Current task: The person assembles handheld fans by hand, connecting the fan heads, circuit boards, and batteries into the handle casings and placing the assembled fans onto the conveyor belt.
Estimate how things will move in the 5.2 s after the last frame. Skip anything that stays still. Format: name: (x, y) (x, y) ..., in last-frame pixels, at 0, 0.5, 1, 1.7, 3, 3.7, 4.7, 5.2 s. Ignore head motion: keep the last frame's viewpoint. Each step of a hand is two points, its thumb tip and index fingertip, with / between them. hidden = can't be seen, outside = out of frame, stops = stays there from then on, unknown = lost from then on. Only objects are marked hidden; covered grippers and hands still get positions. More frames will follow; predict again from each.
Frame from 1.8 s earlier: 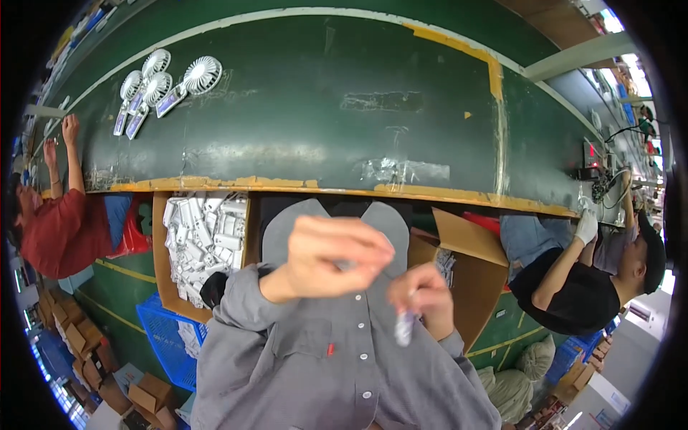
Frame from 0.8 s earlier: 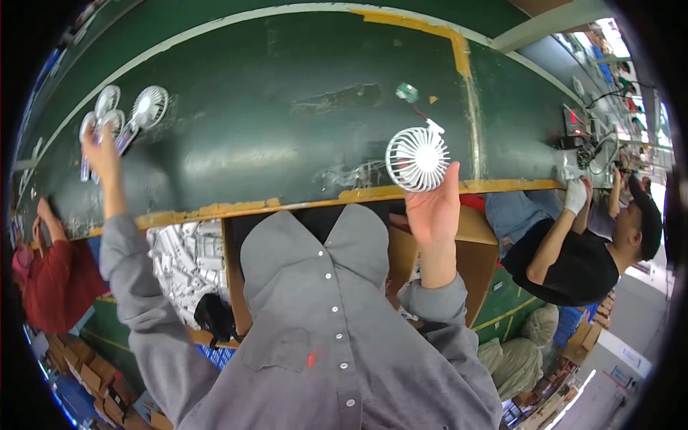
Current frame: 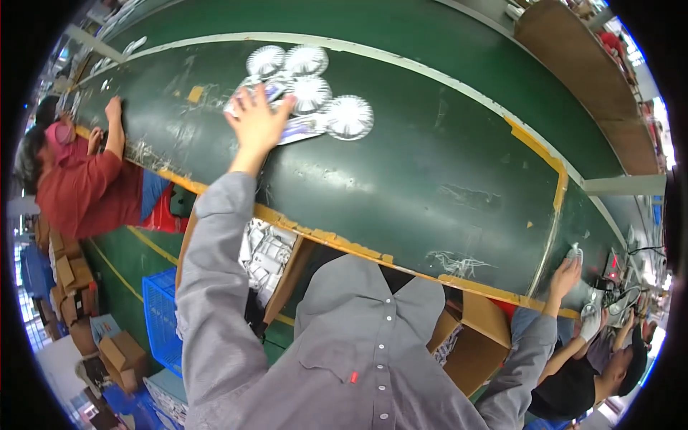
white handheld fan: (333, 120) (423, 157) (447, 236) (337, 332) hidden hidden (497, 277) (579, 262)
white handheld fan: (301, 98) (385, 130) (390, 146) (390, 146) (390, 146) (390, 146) (398, 142) (449, 221)
white handheld fan: (297, 68) (360, 87) (373, 94) stops
white handheld fan: (258, 72) (318, 95) (330, 100) stops
white fan handle casing: hidden hidden hidden (402, 370) (410, 370) (450, 378) hidden hidden
left hand: (288, 101)/(254, 85) (394, 179)/(385, 148) (411, 227)/(436, 213) (367, 358)/(384, 333) (405, 341)/(417, 337) (376, 289)/(389, 285) (377, 167)/(374, 133) (426, 226)/(454, 192)
right hand: (566, 255)/(578, 250) (443, 247)/(455, 230) (429, 258)/(456, 242) (417, 373)/(402, 354) (421, 337)/(420, 355) (463, 361)/(457, 367) (517, 282)/(488, 247) (561, 252)/(581, 258)

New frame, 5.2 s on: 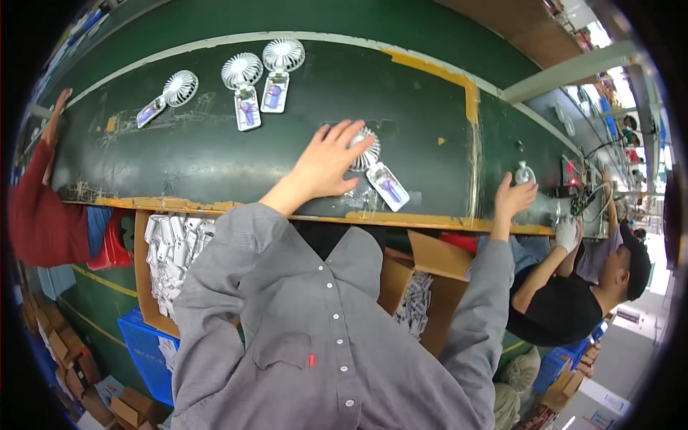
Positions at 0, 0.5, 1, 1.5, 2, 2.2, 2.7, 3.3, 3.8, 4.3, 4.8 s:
white handheld fan: (373, 163) (361, 186) (307, 200) (309, 213) (331, 238) (333, 241) (336, 249) (340, 258) (421, 206) (476, 209) (477, 216)
white handheld fan: (281, 70) (281, 70) (281, 70) (281, 70) (281, 70) (281, 70) (281, 70) (281, 70) (281, 70) (336, 142) (326, 147)
white fan handle casing: hidden hidden (352, 263) (372, 274) (369, 277) (397, 292) (388, 311) hidden hidden hidden hidden
left hand: (352, 174)/(370, 136) (362, 197)/(344, 155) (321, 205)/(295, 184) (312, 195)/(306, 193) (331, 254)/(347, 205) (361, 274)/(378, 264) (345, 258)/(350, 254) (334, 203)/(344, 190) (285, 109)/(266, 80) (336, 156)/(336, 125) (313, 157)/(318, 140)
right hand: (503, 172)/(526, 173) (374, 204)/(390, 194) (347, 278)/(361, 266) (366, 280)/(364, 273) (395, 275)/(363, 273) (405, 257)/(376, 283) (381, 292)/(374, 302) (383, 286)/(418, 256) (447, 223)/(428, 197) (487, 226)/(485, 205) (487, 227)/(492, 214)

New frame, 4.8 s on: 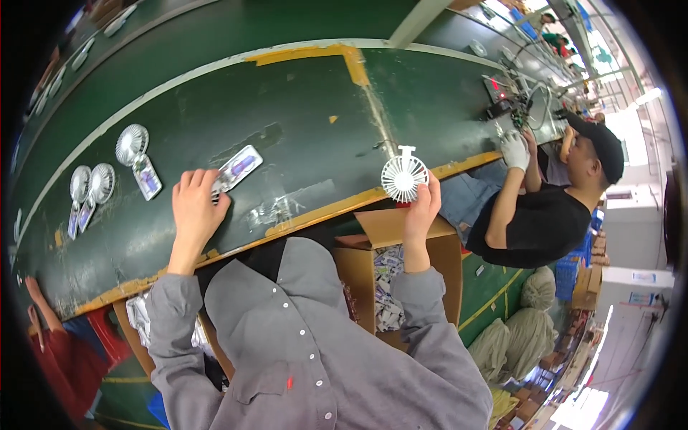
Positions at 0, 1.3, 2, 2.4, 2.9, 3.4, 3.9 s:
white handheld fan: (404, 177) (455, 126) stops
white handheld fan: (224, 181) (247, 163) (290, 243) (237, 286) (226, 287) (280, 272) hidden
white fan handle casing: hidden hidden hidden (310, 270) (290, 304) (321, 298) (314, 306)
left hand: (219, 194)/(216, 176) (240, 185)/(231, 157) (298, 217)/(306, 225) (250, 264)/(271, 256) (237, 294)/(240, 257) (296, 321)/(290, 314) (278, 323)/(280, 311)
right hand: (421, 183)/(422, 168) (448, 132)/(463, 125) (320, 211)/(303, 176) (312, 270)/(288, 257) (282, 288)/(275, 291) (301, 267)/(290, 275) (297, 300)/(295, 309)

